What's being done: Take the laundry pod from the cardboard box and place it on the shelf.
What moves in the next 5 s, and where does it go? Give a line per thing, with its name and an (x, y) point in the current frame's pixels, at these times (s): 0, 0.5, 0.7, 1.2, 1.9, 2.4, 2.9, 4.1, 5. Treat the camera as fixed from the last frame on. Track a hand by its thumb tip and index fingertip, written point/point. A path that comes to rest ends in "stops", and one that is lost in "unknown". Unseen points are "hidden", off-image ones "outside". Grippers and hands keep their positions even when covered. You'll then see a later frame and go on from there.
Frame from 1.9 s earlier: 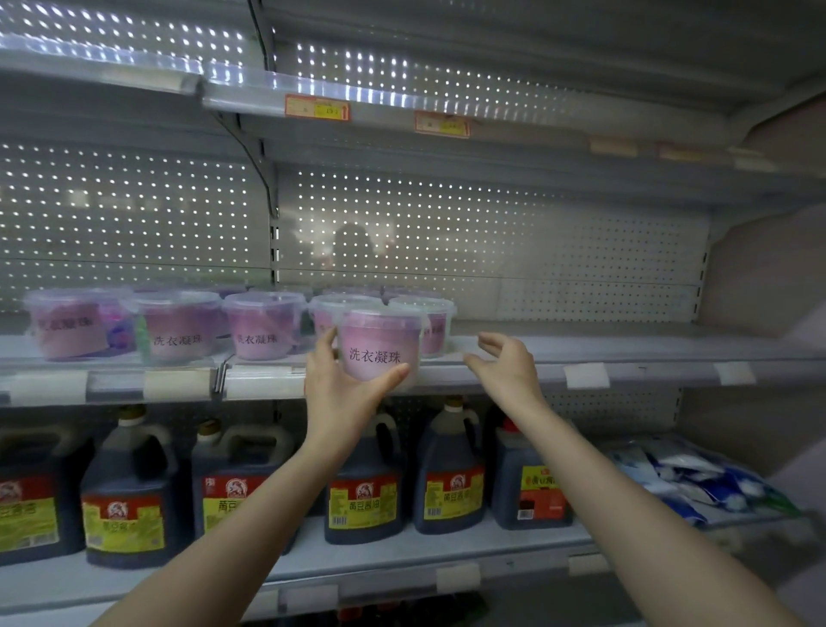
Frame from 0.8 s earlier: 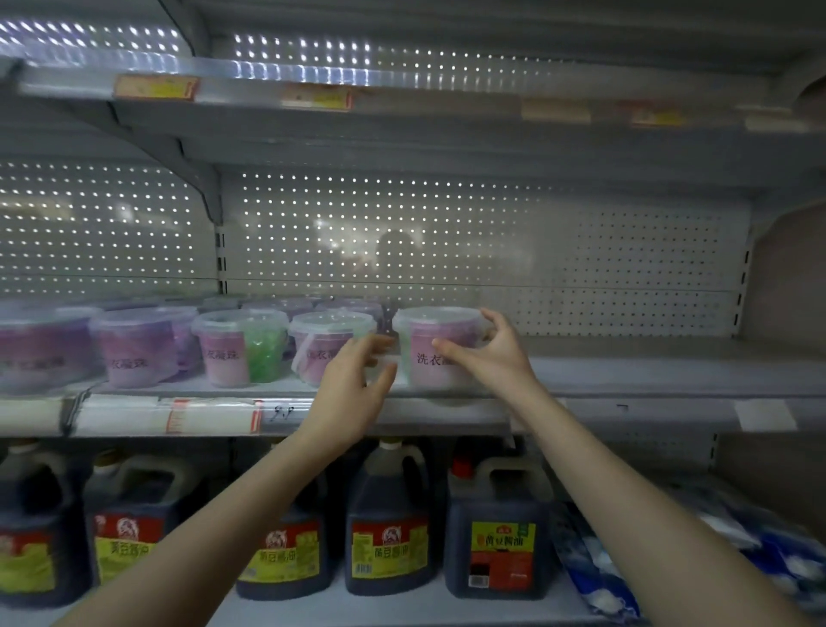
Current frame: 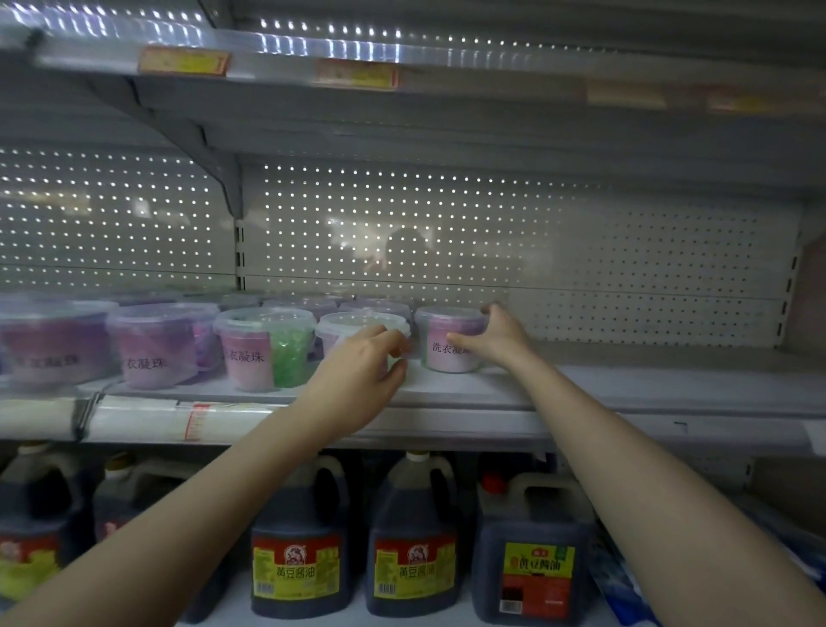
pink laundry pod tub: (450, 339) (443, 331) (438, 329) (443, 326) (447, 325) (453, 324) (445, 322) (426, 337) hidden
left hand: (404, 356)/(411, 346) (396, 329)/(389, 320) (394, 331)/(383, 327) (391, 334)/(378, 336) (392, 332)/(380, 332) (392, 333)/(383, 333) (390, 333)/(382, 331) (396, 439)/(404, 404) outside
right hand: (445, 336)/(481, 314) (438, 331)/(472, 309) (430, 326)/(467, 309) (442, 326)/(466, 314) (445, 326)/(473, 309) (459, 327)/(481, 313) (455, 321)/(467, 308) (529, 397)/(527, 366) unknown

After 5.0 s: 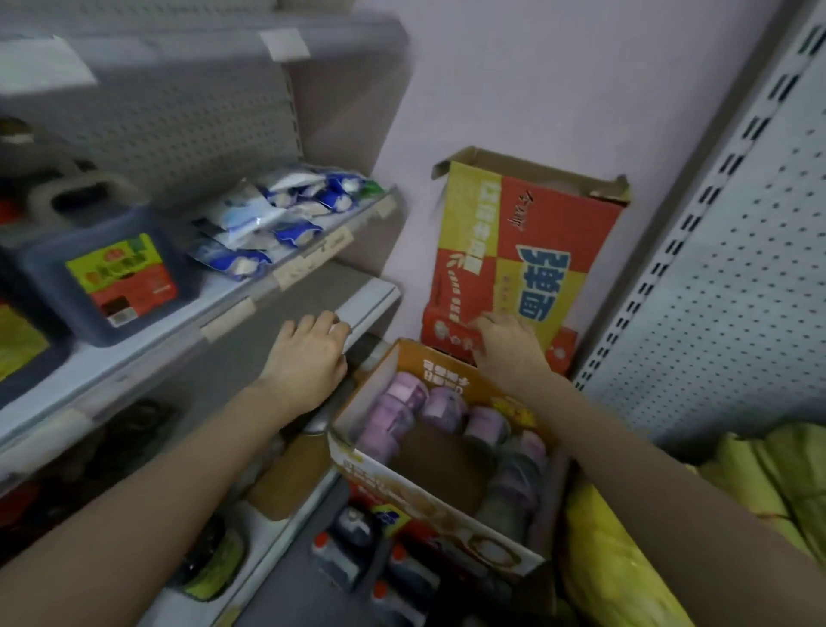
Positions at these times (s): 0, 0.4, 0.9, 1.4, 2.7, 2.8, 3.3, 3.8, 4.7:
pink and green laundry pod tub: (487, 428) (487, 428) (487, 428) (487, 421) (486, 425) (487, 424) (489, 365) (420, 203) hidden
pink and purple laundry pod tub: (444, 410) (444, 410) (444, 410) (446, 404) (442, 405) (441, 404) (430, 351) (321, 202) hidden
left hand: (345, 349)/(345, 325) (429, 403)/(431, 374) (435, 402)/(431, 390) (455, 406)/(434, 397) (450, 410)/(426, 399) (448, 410)/(425, 398) (444, 361)/(415, 350) (344, 221)/(284, 207) unknown
right hand: (480, 342)/(471, 320) (537, 410)/(530, 403) (497, 427)/(494, 427) (468, 424)/(505, 424) (467, 425)/(508, 424) (468, 424)/(509, 423) (474, 373)/(512, 363) (396, 228)/(450, 196) outside

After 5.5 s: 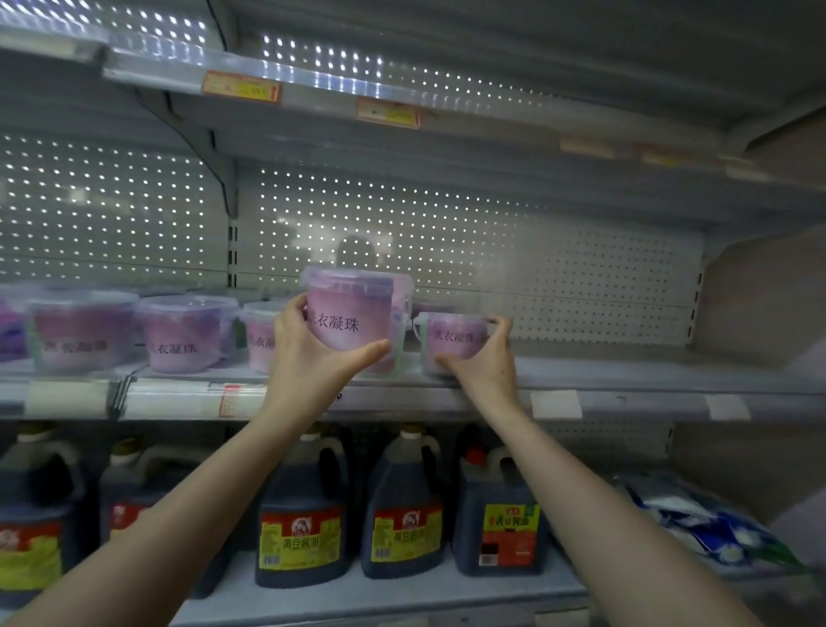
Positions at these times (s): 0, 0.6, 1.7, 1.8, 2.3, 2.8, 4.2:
pink and purple laundry pod tub: (356, 314) (392, 298) (419, 284) (433, 291) (471, 328) (457, 342) (448, 351)
left hand: (392, 345)/(318, 291) (430, 324)/(357, 279) (443, 308)/(383, 269) (459, 315)/(395, 273) (487, 369)/(426, 304) (423, 364)/(415, 339) (477, 554)/(479, 519)
right hand: (434, 356)/(481, 321) (440, 343)/(469, 316) (474, 313)/(477, 299) (479, 313)/(481, 296) (476, 321)/(492, 294) (451, 337)/(475, 311) outside/(670, 572)

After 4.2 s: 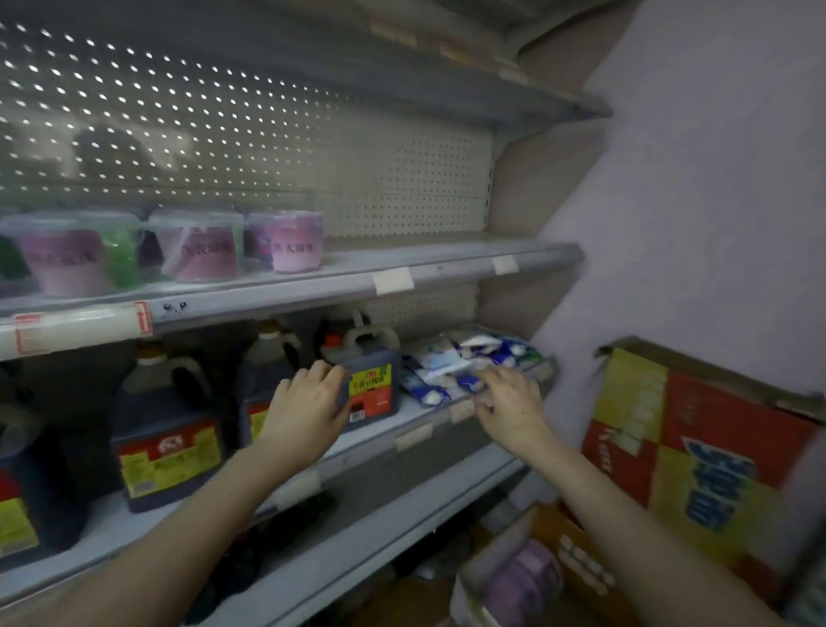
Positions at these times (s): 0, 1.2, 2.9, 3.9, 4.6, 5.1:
pink and purple laundry pod tub: (515, 584) (515, 584) (515, 585) outside (620, 623) (632, 493)
pink and green laundry pod tub: (497, 609) (497, 609) (497, 609) (505, 615) (540, 590) (552, 466)
left hand: (348, 396)/(345, 373) (553, 569)/(553, 553) (488, 559)/(493, 536) outside/(500, 586) (541, 613)/(534, 566) (569, 489)/(530, 439)
right hand: (476, 399)/(472, 367) outside (508, 579)/(541, 603) outside (605, 619)/outside (614, 495)/(659, 485)

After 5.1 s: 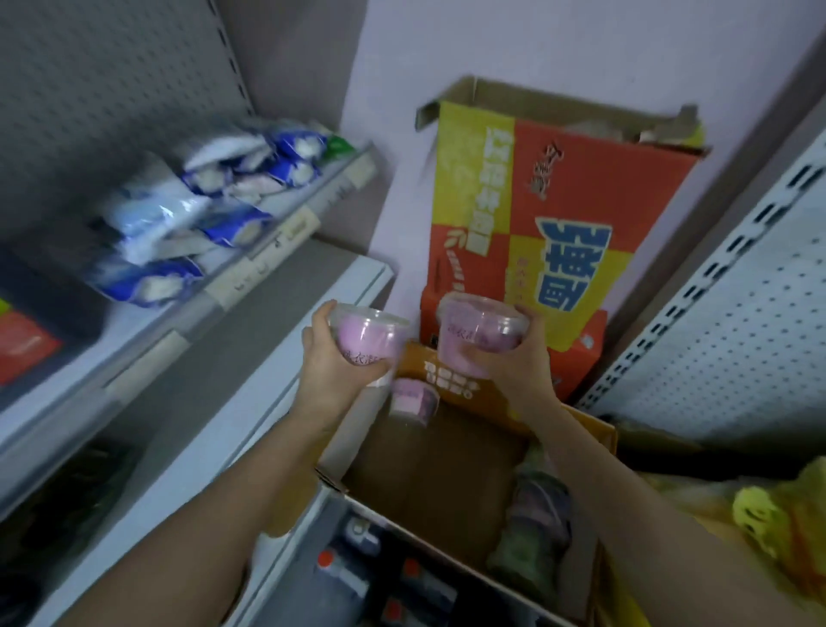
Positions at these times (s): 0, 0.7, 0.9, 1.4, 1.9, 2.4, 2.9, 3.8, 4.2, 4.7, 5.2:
pink and purple laundry pod tub: (480, 335) hidden hidden hidden hidden hidden hidden outside outside outside hidden
right hand: (459, 346)/(512, 306) outside unknown

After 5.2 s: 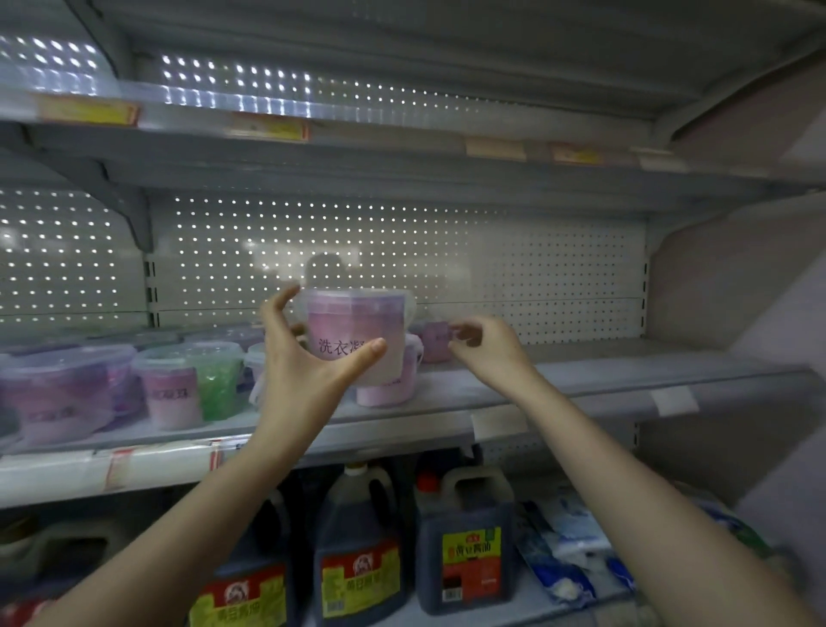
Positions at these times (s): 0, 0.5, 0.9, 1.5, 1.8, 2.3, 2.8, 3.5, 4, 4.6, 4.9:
pink and green laundry pod tub: (357, 334) (383, 410) (469, 391) (477, 351) (456, 353) (441, 346) (445, 346) (447, 349) (422, 372) hidden hidden
left hand: (384, 344)/(302, 282) (409, 418)/(341, 345) (421, 371)/(425, 339) (445, 402)/(447, 374) (402, 398)/(400, 388) (368, 405)/(366, 395) (371, 402)/(370, 391) (377, 410)/(379, 394) (393, 519)/(401, 490) outside outside
right hand: (450, 342)/(447, 324) (427, 426)/(446, 352) (468, 411)/(501, 339) (467, 356)/(495, 318) (448, 362)/(473, 324) (442, 355)/(465, 319) (443, 351)/(465, 333) (470, 356)/(466, 332) (552, 495)/(551, 449) outside outside

